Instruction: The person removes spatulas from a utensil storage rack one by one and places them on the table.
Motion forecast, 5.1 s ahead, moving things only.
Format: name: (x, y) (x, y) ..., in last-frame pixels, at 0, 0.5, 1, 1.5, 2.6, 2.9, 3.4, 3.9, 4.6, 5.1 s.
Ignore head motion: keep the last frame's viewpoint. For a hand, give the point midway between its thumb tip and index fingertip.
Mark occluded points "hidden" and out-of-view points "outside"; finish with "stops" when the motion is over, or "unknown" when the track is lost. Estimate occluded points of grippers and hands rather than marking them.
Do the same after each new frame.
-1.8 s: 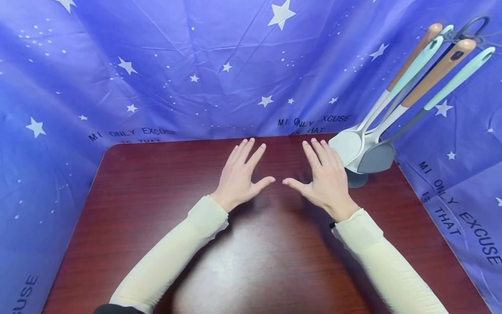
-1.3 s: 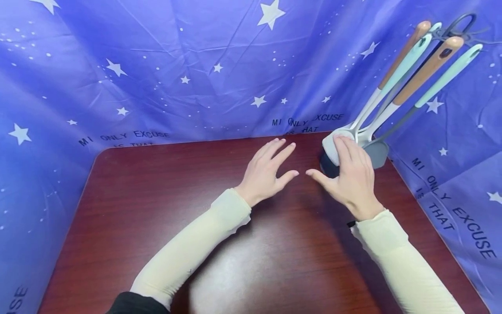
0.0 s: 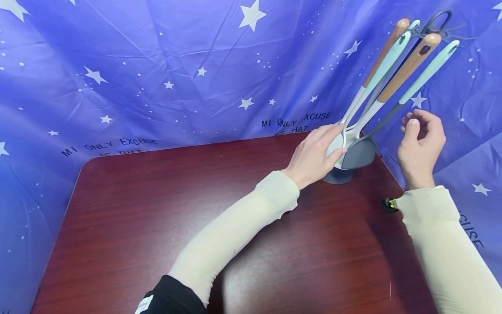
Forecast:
dark grey utensil rack: (373, 99) (373, 99) (373, 97) (372, 96) (369, 99) (367, 99) (364, 101) (365, 109) (360, 111) (354, 111)
grey spatula with mint handle: (399, 104) (399, 104) (399, 104) (396, 104) (389, 110) (386, 111) (381, 113) (376, 114) (369, 116) (364, 116)
white spatula with wooden handle: (380, 100) (380, 100) (380, 100) (380, 100) (372, 106) (369, 107) (365, 109) (358, 108) (351, 109) (346, 110)
left hand: (352, 138) (370, 130) (369, 128) (370, 130) (366, 127) (364, 128) (361, 131) (351, 131) (343, 132) (339, 132)
right hand: (421, 115) (394, 112) (379, 116) (374, 119) (366, 123) (364, 125) (361, 127) (356, 127) (353, 129) (348, 129)

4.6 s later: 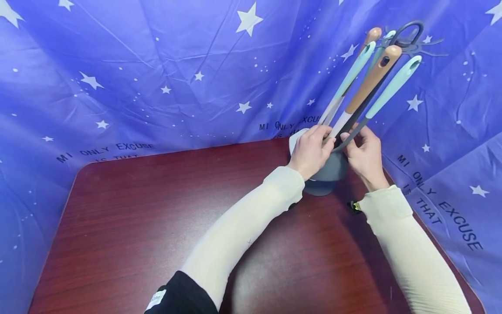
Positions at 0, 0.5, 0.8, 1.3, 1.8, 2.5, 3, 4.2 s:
dark grey utensil rack: (357, 114) (352, 114) (347, 114) (341, 113) (335, 113) (327, 113) (323, 112) (310, 112)
grey spatula with mint handle: (366, 119) (361, 119) (355, 119) (348, 119) (341, 120) (333, 122) (326, 123) (313, 125)
white spatula with wooden handle: (348, 113) (343, 113) (337, 113) (331, 114) (324, 114) (317, 115) (312, 115) (298, 117)
left hand: (341, 135) (337, 135) (332, 135) (327, 135) (320, 137) (312, 137) (307, 137) (296, 139)
right hand: (350, 132) (346, 132) (342, 133) (336, 135) (330, 136) (324, 137) (319, 137) (307, 138)

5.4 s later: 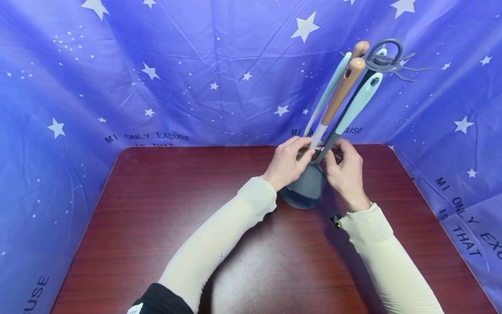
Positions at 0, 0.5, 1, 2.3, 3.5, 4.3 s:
dark grey utensil rack: (339, 118) (330, 117) (323, 117) (320, 119) stops
grey spatula with mint handle: (338, 133) (328, 133) (321, 134) (309, 133) stops
white spatula with wooden handle: (324, 124) (315, 124) (309, 123) (298, 123) stops
left hand: (321, 147) (314, 145) (308, 145) (298, 144) (295, 144) (306, 151)
right hand: (335, 146) (328, 146) (322, 147) (309, 147) stops

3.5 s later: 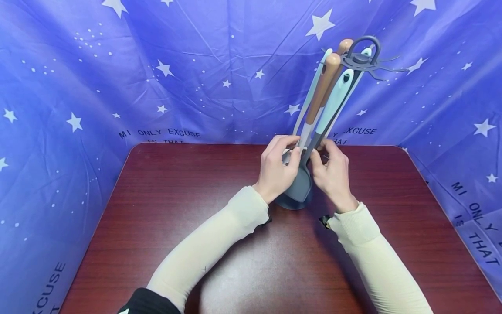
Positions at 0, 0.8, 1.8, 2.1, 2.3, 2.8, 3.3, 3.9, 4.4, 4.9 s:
grey spatula with mint handle: (318, 133) (318, 133) (318, 134) (313, 136) (306, 140) (284, 152) (255, 157) (216, 157) (185, 158) (161, 160)
left hand: (307, 143) (318, 150) (319, 151) (315, 153) (310, 157) (289, 170) (261, 177) (223, 178) (193, 179) (167, 179)

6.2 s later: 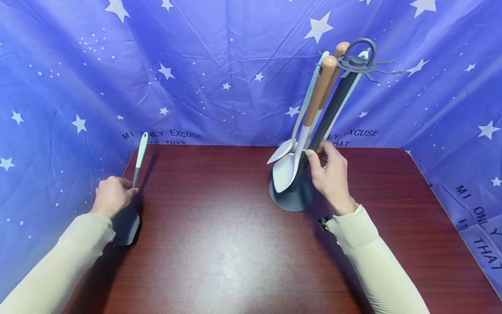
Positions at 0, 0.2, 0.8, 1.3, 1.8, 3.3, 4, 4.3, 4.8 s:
left hand: (140, 188) (139, 190) (139, 193) (140, 196) (140, 197) (139, 195) (144, 189) (155, 182) (189, 175)

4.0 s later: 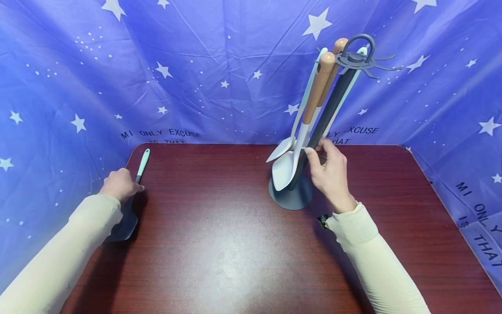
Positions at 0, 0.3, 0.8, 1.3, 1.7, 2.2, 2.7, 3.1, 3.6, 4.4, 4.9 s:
left hand: (144, 188) (154, 182) (188, 174) (220, 168) (247, 163) (279, 155) (305, 140) (312, 134) (314, 137) (314, 143) (315, 145)

